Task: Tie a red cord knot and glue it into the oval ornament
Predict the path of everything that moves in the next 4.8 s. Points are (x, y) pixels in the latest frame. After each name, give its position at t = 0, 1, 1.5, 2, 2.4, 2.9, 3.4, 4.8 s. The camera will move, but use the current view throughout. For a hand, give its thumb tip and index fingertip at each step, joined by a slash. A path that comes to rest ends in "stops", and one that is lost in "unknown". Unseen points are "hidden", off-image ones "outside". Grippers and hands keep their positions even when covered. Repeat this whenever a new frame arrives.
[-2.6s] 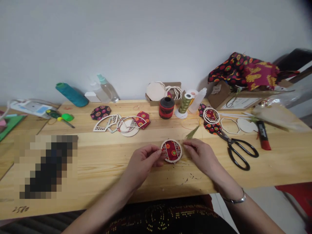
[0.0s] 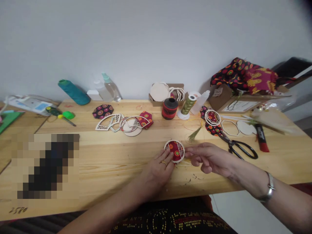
left hand: (169, 166)/(174, 161) (169, 166)/(176, 160) (168, 166)/(174, 162) (168, 166)/(173, 162) (169, 166)/(174, 162) (169, 165)/(174, 161) (169, 165)/(174, 161) (156, 138)/(157, 139)
right hand: (186, 151)/(187, 153) (188, 151)/(188, 152) (178, 145)/(178, 145) (177, 143)/(180, 146) (180, 143)/(177, 146) (180, 140)/(177, 143) (181, 142)/(179, 145) (185, 150)/(179, 146)

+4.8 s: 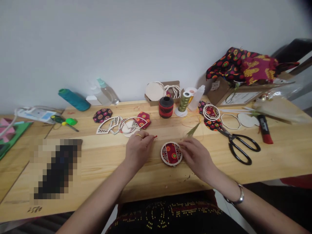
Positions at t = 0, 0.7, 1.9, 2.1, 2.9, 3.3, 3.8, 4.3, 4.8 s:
red cord loop: (155, 137) (152, 137) (147, 140) stops
left hand: (153, 137)/(155, 138) (159, 151)/(164, 143) (167, 161)/(167, 143) (167, 161)/(167, 143) (160, 152)/(157, 145) (156, 152)/(157, 151) (156, 153)/(158, 151) (166, 152)/(168, 149) (169, 158)/(172, 150)
right hand: (182, 147)/(176, 144) (171, 165)/(170, 146) (175, 162)/(172, 144) (175, 162)/(172, 144) (181, 153)/(178, 142) (168, 168)/(173, 140) (169, 161)/(173, 134) (171, 163)/(182, 132) (181, 155)/(179, 138)

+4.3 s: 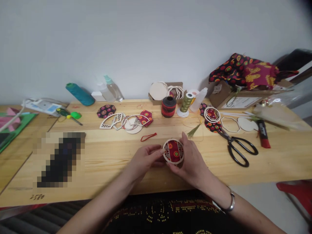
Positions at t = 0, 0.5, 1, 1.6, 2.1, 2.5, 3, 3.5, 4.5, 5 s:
round wooden ornament with red fabric: (173, 151) (174, 152) (175, 152) (174, 152) (170, 152) (169, 152) (169, 151) (168, 151) (168, 154) (166, 153)
left hand: (167, 149)/(168, 146) (169, 154)/(173, 147) (166, 157)/(174, 149) (170, 155)/(175, 144) (166, 153)/(170, 146) (164, 153)/(168, 146) (163, 153)/(165, 147) (162, 153)/(164, 147) (163, 154)/(166, 145) (162, 151)/(164, 142)
right hand: (171, 160)/(184, 131) (182, 152)/(180, 136) (183, 151)/(182, 150) (183, 149)/(181, 149) (177, 154)/(178, 138) (181, 150)/(180, 152) (181, 149)/(178, 147) (180, 150)/(176, 147) (180, 152)/(176, 154) (177, 151)/(173, 152)

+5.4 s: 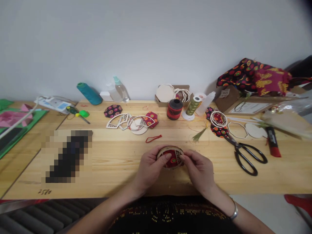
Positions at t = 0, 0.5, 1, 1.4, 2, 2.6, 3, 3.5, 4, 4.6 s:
round wooden ornament with red fabric: (171, 157) (170, 158) (170, 159) (171, 160) (170, 160) (171, 159) (173, 162) (163, 156) (154, 159) (145, 149)
red cord loop: (154, 138) (154, 138) (154, 138) (154, 138) (154, 138) (154, 138) (154, 138) (154, 138) (154, 138) (166, 142)
left hand: (171, 154)/(173, 147) (169, 152)/(172, 148) (169, 152)/(171, 149) (171, 151)/(173, 149) (170, 152)/(172, 149) (171, 157)/(175, 153) (170, 164)/(182, 157) (162, 151)/(164, 146) (154, 152)/(156, 148) (145, 141)/(146, 137)
right hand: (181, 155)/(178, 156) (181, 157)/(178, 158) (179, 158)/(176, 158) (180, 158)/(178, 159) (180, 158)/(176, 159) (181, 160)/(178, 158) (183, 161)/(179, 157) (177, 158)/(172, 151) (164, 135)/(161, 134) (177, 140)/(174, 144)

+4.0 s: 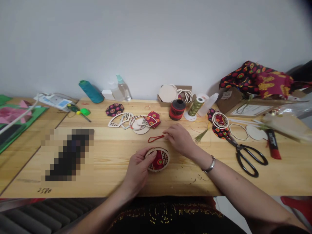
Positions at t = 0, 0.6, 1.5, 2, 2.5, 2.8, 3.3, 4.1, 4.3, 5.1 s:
round wooden ornament with red fabric: (157, 159) (149, 148) (179, 147) (179, 149) stops
red cord loop: (156, 138) (169, 142) (184, 137) (183, 138) (182, 138) (181, 138) (182, 137) (182, 139) (182, 138) (182, 137)
left hand: (158, 152)/(159, 148) (149, 140)/(149, 136) (184, 138)/(183, 138) (184, 140)/(184, 140) (184, 141)/(185, 139) (185, 141)/(184, 140) (185, 141)/(184, 140) (185, 143)/(186, 140) (185, 143)/(186, 140) (186, 141)/(186, 141)
right hand: (166, 135)/(163, 134) (179, 140)/(176, 144) (185, 135)/(178, 137) (183, 136)/(177, 133) (183, 136)/(178, 129) (186, 133)/(181, 131) (183, 137)/(177, 136) (183, 138)/(178, 140) (183, 137)/(179, 139) (178, 139)/(184, 139)

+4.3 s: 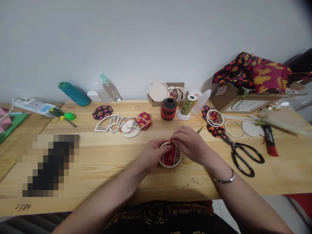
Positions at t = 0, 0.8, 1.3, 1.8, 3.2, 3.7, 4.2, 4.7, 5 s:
right hand: (174, 140)/(170, 142) (169, 142)/(175, 142) (170, 141)/(174, 142) (174, 137)/(175, 140) (170, 139)/(170, 133) (170, 141)/(170, 133) (193, 117)/(191, 121) (188, 111)/(191, 103) (199, 105)/(208, 98)

